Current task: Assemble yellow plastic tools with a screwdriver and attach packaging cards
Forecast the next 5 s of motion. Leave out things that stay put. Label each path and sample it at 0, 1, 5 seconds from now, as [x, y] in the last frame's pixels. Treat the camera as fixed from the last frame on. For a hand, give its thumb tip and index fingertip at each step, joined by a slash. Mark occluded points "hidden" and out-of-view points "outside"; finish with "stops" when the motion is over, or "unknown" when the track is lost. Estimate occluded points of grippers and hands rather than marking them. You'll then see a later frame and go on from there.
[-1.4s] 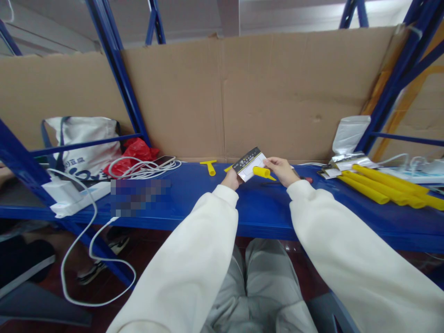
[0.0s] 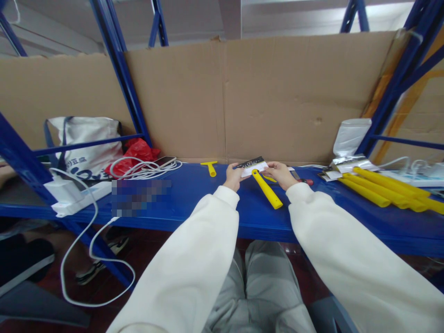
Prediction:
black and white packaging card: [253, 166] [250, 175] [316, 174]
left hand: [246, 168]/[238, 161] [247, 176]/[246, 167] [247, 180]/[249, 172]
right hand: [262, 168]/[263, 166] [257, 181]/[252, 181] [295, 177]/[293, 184]

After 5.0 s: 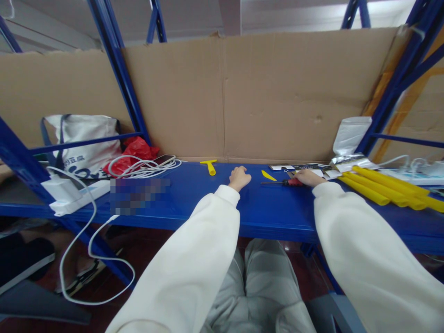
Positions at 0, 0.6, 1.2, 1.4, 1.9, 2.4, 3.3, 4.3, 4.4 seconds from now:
yellow plastic scraper: [210, 167] [210, 167] [210, 166] [216, 165] [226, 165] [228, 165] [245, 176] [253, 172] [254, 173]
metal scraper blade: [291, 175] [288, 175] [282, 178] [282, 178] [277, 176] [277, 168] [271, 167] stops
left hand: [246, 178]/[248, 171] [245, 177]/[247, 170] [226, 175]/[220, 173] [227, 175]/[223, 172] [230, 173]/[229, 169] [230, 175]/[228, 168] [240, 180]/[245, 174] [253, 176]/[259, 168] [255, 175]/[261, 168]
right hand: [294, 176]/[293, 182] [291, 181]/[293, 185] [284, 180]/[284, 183] [284, 180]/[286, 183] [281, 179]/[281, 179] [281, 172]/[280, 171] [277, 171]/[276, 171] [267, 163]/[270, 166] [266, 164]/[270, 167]

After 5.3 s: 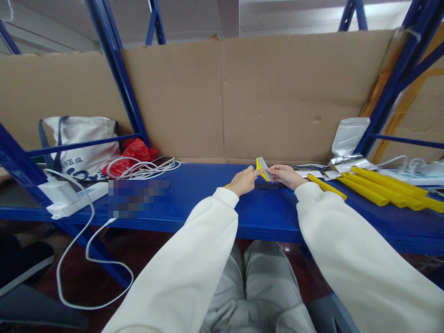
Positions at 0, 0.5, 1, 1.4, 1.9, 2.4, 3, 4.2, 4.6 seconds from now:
metal scraper blade: [265, 167] [265, 167] [264, 166] [264, 167] [266, 171] [264, 174] [261, 176] [262, 176] [265, 178]
yellow plastic clamp plate: hidden hidden hidden hidden hidden hidden [267, 176] [274, 168] [269, 174]
right hand: [263, 170]/[268, 172] [263, 170]/[267, 174] [263, 171]/[267, 175] [262, 172]/[267, 175] [266, 173]/[266, 174] [275, 177]/[273, 180] [270, 179]/[271, 181] [275, 166]/[275, 164] [265, 168]/[268, 172]

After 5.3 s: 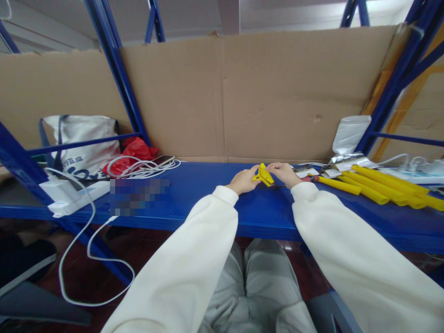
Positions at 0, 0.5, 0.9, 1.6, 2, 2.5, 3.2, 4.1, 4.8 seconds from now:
left hand: [259, 181]/[259, 165] [259, 180]/[260, 168] [259, 178]/[261, 173] [257, 183]/[260, 179] stops
right hand: [265, 168]/[266, 170] [264, 169]/[268, 172] [269, 166]/[270, 165] [290, 174]/[286, 174] [296, 172]/[301, 172] [300, 175]/[301, 174] [299, 175]/[304, 173] [286, 175]/[281, 170] [284, 173]/[283, 176]

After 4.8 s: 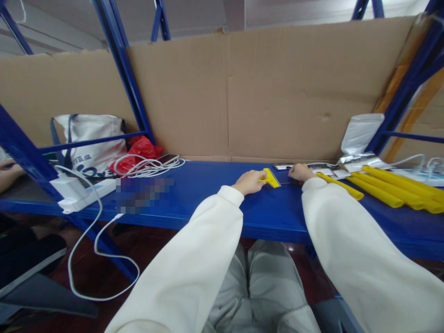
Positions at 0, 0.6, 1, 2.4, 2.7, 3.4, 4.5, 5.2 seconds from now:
yellow plastic scraper: [265, 179] [266, 180] [267, 179] [262, 174] [261, 178] [261, 182] [260, 181] [256, 174]
yellow plastic clamp plate: [272, 178] [273, 178] [273, 178] [267, 171] [267, 177] [266, 182] [266, 180] [261, 149]
left hand: [264, 182]/[266, 179] [265, 182]/[267, 180] [265, 182]/[268, 180] [258, 178]/[262, 166] [255, 183]/[261, 173] [257, 187]/[263, 180] [257, 186]/[263, 178] [263, 162]/[267, 161]
right hand: [290, 173]/[289, 176] [275, 167]/[274, 169] [270, 169]/[270, 172] [261, 173]/[265, 176] [271, 170]/[270, 173] unknown

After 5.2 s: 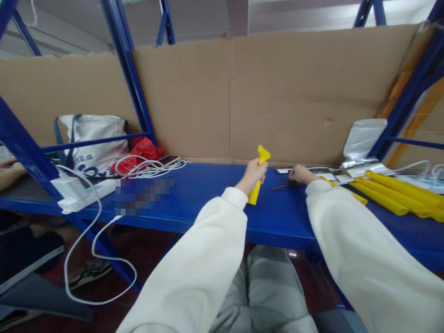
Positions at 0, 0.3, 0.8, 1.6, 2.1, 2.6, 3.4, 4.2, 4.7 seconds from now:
yellow plastic scraper: [258, 177] [254, 183] [255, 187] [255, 187] [253, 187] stops
yellow plastic clamp plate: [264, 153] [259, 163] [263, 168] [263, 166] [258, 166] [256, 167] [251, 168] stops
red and black screwdriver: [293, 184] [293, 184] [293, 184] [293, 184] [295, 182] [292, 182] [289, 167] [292, 161] [292, 162]
left hand: [265, 165]/[269, 164] [262, 173]/[262, 171] [266, 179]/[267, 177] [265, 177]/[266, 176] [261, 177]/[261, 173] [260, 177]/[260, 173] [256, 176]/[256, 173] stops
right hand: [292, 177]/[289, 180] [287, 173]/[284, 172] [269, 175]/[272, 169] [268, 171]/[272, 167] [304, 182]/[297, 180] [307, 184]/[301, 182] [298, 156]/[301, 163] [305, 147]/[306, 155] [303, 147]/[310, 156]

